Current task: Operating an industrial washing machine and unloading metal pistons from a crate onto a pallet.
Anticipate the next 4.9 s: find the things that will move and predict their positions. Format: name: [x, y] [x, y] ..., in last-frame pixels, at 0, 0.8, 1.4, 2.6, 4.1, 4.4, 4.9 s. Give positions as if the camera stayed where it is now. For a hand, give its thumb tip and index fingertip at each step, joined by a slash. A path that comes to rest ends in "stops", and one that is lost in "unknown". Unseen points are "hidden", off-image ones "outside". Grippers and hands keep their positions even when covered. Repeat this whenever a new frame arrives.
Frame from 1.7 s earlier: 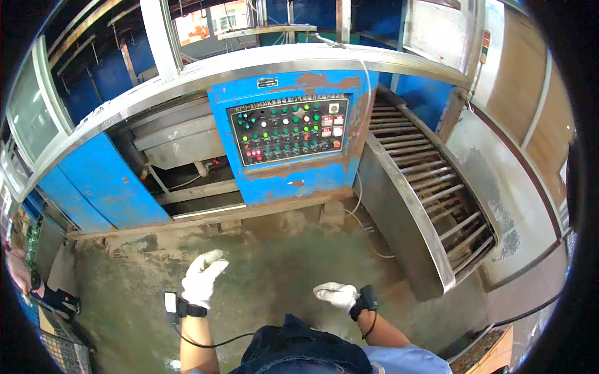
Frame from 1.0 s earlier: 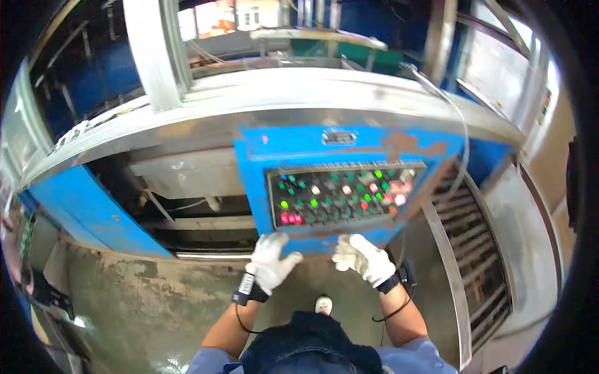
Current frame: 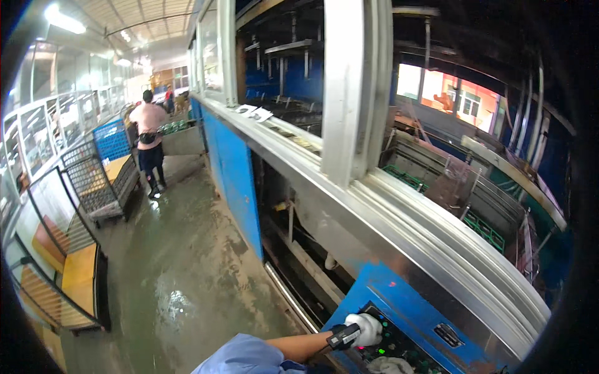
left hand: [375, 339]/[366, 334] [373, 326]/[366, 328] [378, 317]/[376, 322] [370, 340]/[361, 338] [377, 342]/[373, 341] [380, 338]/[377, 337] [381, 335]/[380, 334]
right hand: [385, 363]/[379, 361] [390, 343]/[387, 336] [387, 345]/[383, 337] [377, 344]/[376, 337] [374, 343]/[378, 333] [374, 335]/[379, 331] [377, 337]/[384, 331]

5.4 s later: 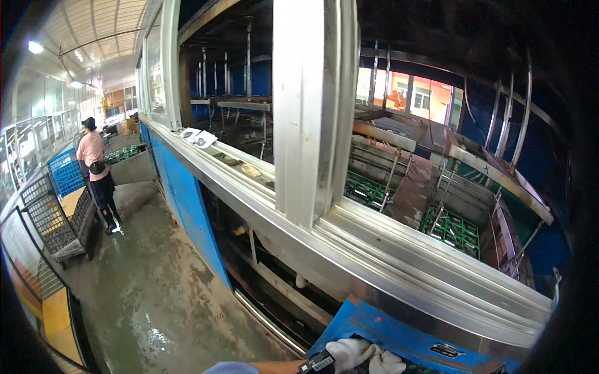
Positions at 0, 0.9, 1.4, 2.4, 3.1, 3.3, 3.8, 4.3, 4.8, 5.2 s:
left hand: [370, 351]/[370, 349] [367, 350]/[361, 353] [364, 351]/[359, 352] [371, 348]/[368, 353] [367, 346]/[362, 350] [367, 347]/[360, 349] [368, 347]/[369, 345] [372, 347]/[367, 348] [374, 347]/[366, 350] [362, 348]/[357, 350]
right hand: [374, 352]/[379, 350] [533, 281]/[535, 277] [524, 283]/[523, 285] [527, 284]/[527, 285] [524, 281]/[523, 288] stops

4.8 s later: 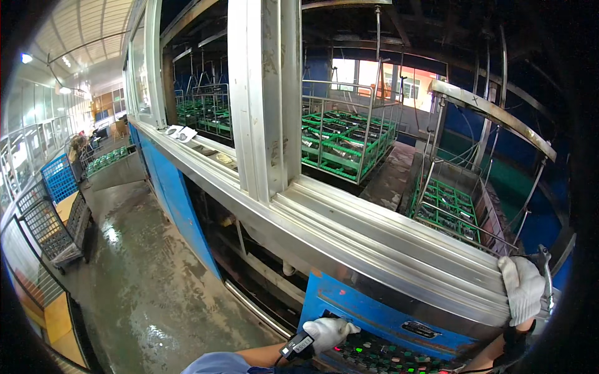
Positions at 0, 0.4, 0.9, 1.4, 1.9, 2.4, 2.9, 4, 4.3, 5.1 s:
left hand: [355, 329]/[348, 332] [344, 330]/[340, 333] [353, 329]/[348, 338] [344, 334]/[341, 335] [342, 338]/[340, 330] [337, 342]/[339, 334] [339, 340]/[342, 333] [335, 341]/[343, 330] [337, 345]/[345, 333] [344, 339]/[349, 337]

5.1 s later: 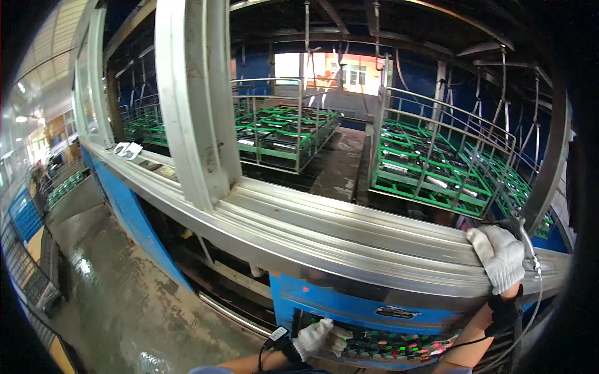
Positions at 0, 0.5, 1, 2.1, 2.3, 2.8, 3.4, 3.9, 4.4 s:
left hand: [329, 331]/[334, 328] [341, 322]/[353, 336] [340, 333]/[344, 334] [339, 330]/[344, 333] [336, 332]/[340, 335] [337, 331]/[341, 334] [332, 330]/[335, 333] [328, 330]/[330, 325] [318, 319]/[316, 323]
right hand: [475, 233]/[478, 237] [484, 238]/[485, 240] [479, 237]/[485, 241] [480, 234]/[482, 239] [477, 235]/[480, 239] [476, 234]/[480, 237] [479, 235]/[483, 229] [456, 354]/[455, 347] [430, 362]/[423, 362]

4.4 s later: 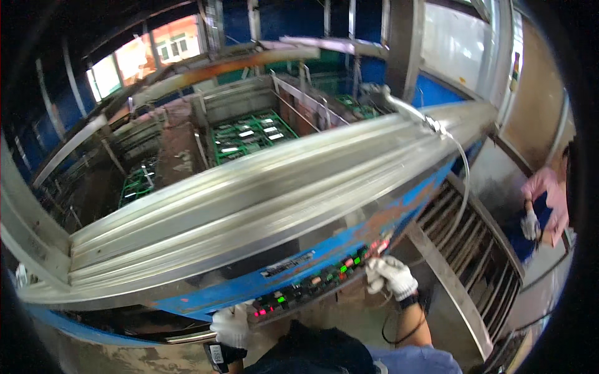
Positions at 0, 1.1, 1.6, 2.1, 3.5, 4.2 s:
left hand: [241, 303]/[244, 305] [247, 293]/[259, 301] [246, 291]/[241, 292] [247, 290]/[254, 285] [260, 298]/[256, 296] [264, 295]/[263, 297]
right hand: [379, 262]/[373, 265] [331, 232]/[328, 235] [314, 229]/[312, 233] [316, 229]/[313, 233] [325, 232]/[322, 237] [338, 236]/[335, 240]

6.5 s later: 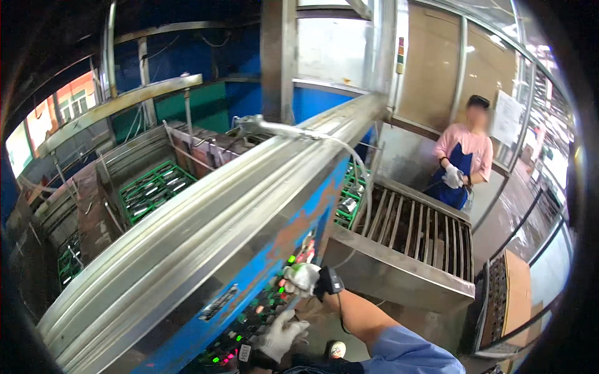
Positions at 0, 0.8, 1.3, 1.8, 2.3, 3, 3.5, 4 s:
metal air blow gun with hose: [271, 127] [271, 127] [330, 117] [400, 314] [402, 327] [404, 343] [403, 350] [405, 349]
left hand: [301, 325]/[296, 315] [298, 264]/[298, 262] [286, 255]/[289, 256] [272, 260]/[283, 263] [282, 260]/[283, 258] [264, 255]/[269, 257] [267, 256]/[271, 259] [278, 254]/[284, 254]
right hand: [283, 274]/[282, 283] [312, 161]/[309, 147] [335, 140]/[333, 141] [398, 323]/[395, 315] [401, 356]/[400, 359] [400, 348]/[399, 351] stops

